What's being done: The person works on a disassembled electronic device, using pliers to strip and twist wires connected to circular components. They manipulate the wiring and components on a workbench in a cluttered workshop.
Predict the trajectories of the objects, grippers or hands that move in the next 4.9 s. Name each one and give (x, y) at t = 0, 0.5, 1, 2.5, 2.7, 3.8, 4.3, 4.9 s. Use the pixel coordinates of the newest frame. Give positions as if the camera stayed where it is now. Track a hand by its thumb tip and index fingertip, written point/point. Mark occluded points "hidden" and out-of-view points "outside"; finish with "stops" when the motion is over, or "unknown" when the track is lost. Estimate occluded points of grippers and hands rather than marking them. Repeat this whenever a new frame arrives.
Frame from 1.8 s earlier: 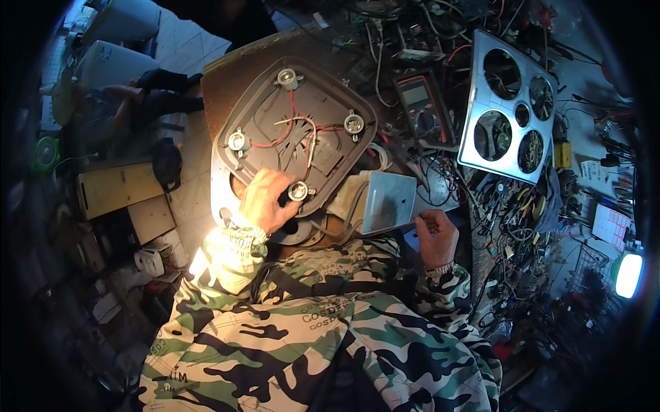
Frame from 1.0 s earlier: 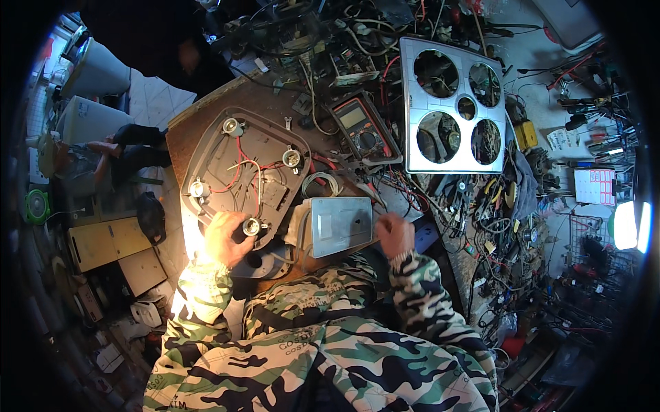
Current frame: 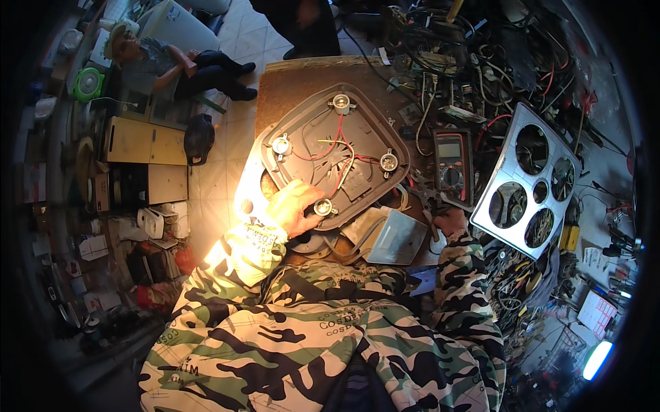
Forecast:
red-handled screwdriver: hidden hidden hidden (367, 232) (367, 232) (355, 227) (345, 222) (336, 221)
left hand: (317, 214)/(323, 195) (321, 217)/(327, 194) (321, 216)/(326, 195) (325, 222)/(333, 199) stops
right hand: (434, 218)/(437, 215) (436, 216)/(443, 214) (436, 218)/(442, 214) (373, 243)/(377, 231) (373, 242)/(376, 230) (358, 240)/(356, 225) (347, 236)/(349, 224) (336, 232)/(340, 219)

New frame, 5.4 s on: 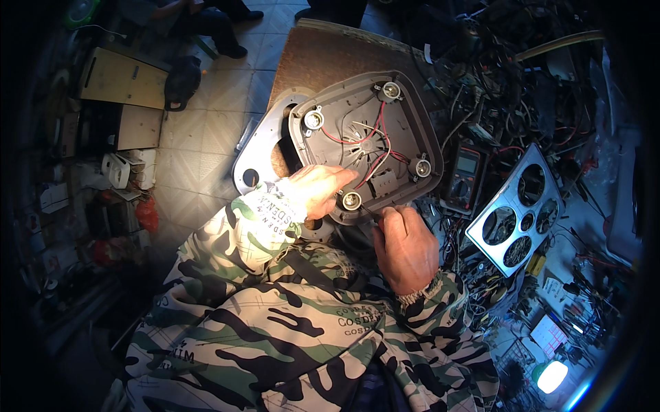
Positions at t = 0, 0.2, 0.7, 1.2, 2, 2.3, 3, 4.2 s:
red-handled screwdriver: (376, 218) (375, 217) (379, 222) (396, 226) (354, 198) (353, 200) (353, 201) (349, 204)
left hand: (331, 197)/(353, 176) (325, 191)/(351, 174) (339, 193)/(339, 191) (332, 192)/(332, 188) (324, 169)/(334, 166) (331, 165)/(335, 161) (334, 179)/(339, 170) (332, 188)/(337, 179)
right hand: (378, 231)/(385, 212) (378, 230)/(384, 212) (368, 227)/(381, 212) (387, 222)/(398, 199) (345, 204)/(359, 194) (345, 207)/(360, 197) (346, 208)/(363, 200) (343, 214)/(353, 200)

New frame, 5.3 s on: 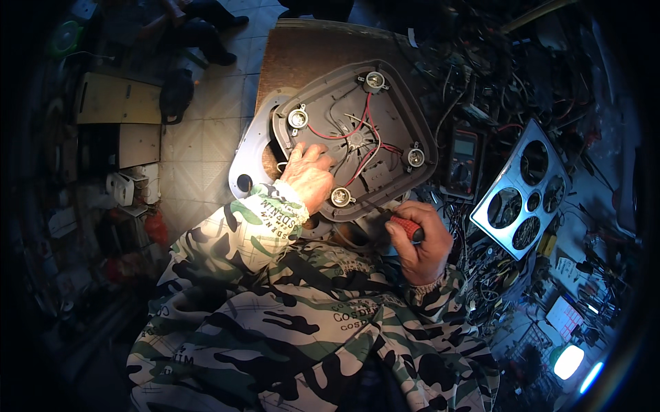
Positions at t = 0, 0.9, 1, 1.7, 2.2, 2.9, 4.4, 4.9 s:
red-handled screwdriver: (398, 221) (363, 212) (363, 212) (354, 211) (347, 210) (338, 209) stops
left hand: (321, 193)/(325, 186) (314, 194)/(325, 191) (314, 194)/(325, 190) (314, 194)/(323, 191) (316, 201)/(324, 190) (316, 196)/(322, 193) (315, 209)/(323, 194) (315, 210)/(323, 194)
right hand: (385, 225)/(400, 214) (352, 218)/(366, 203) (353, 217)/(367, 202) (343, 217)/(354, 204) (331, 231)/(326, 209) (347, 225)/(345, 206) (343, 227)/(348, 212) (349, 222)/(349, 208)

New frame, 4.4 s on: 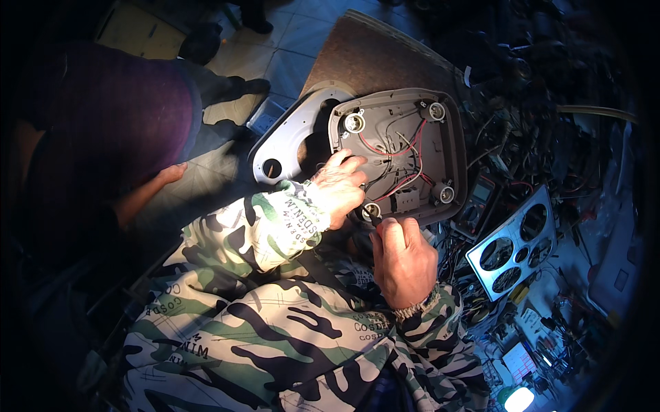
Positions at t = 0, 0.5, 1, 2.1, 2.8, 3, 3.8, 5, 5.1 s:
red-handled screwdriver: (375, 222) (377, 224) (374, 222) (380, 224) (379, 221) (377, 222) (398, 234) (413, 242) (410, 240)
left hand: (337, 212)/(350, 200) (337, 213)/(349, 200) (336, 211)/(348, 201) (334, 212)/(348, 201) (335, 211)/(348, 201) (333, 212)/(346, 200) (339, 221)/(349, 200) (360, 219)/(370, 202) (359, 219)/(370, 203)
right hand: (374, 241)/(383, 229) (380, 238)/(387, 226) (371, 238)/(383, 233) (374, 231)/(386, 223) (377, 231)/(385, 225) (379, 237)/(386, 226) (395, 240)/(403, 226) (411, 249)/(421, 239) (407, 253)/(415, 239)

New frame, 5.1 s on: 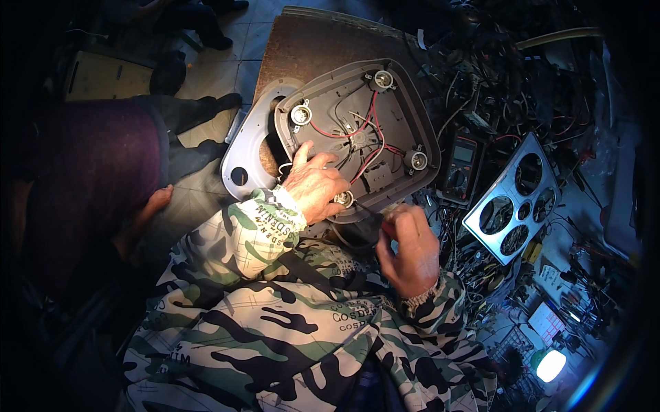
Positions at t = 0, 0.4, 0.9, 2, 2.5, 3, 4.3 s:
red-handled screwdriver: (384, 220) (377, 221) (372, 221) (371, 218) (362, 212) (377, 220) (367, 219)
right hand: (385, 234)/(388, 218) (371, 232)/(385, 221) (372, 232)/(382, 223) (366, 230)/(381, 230) (362, 232)/(373, 225) (368, 225)/(386, 227) (364, 231)/(377, 227)

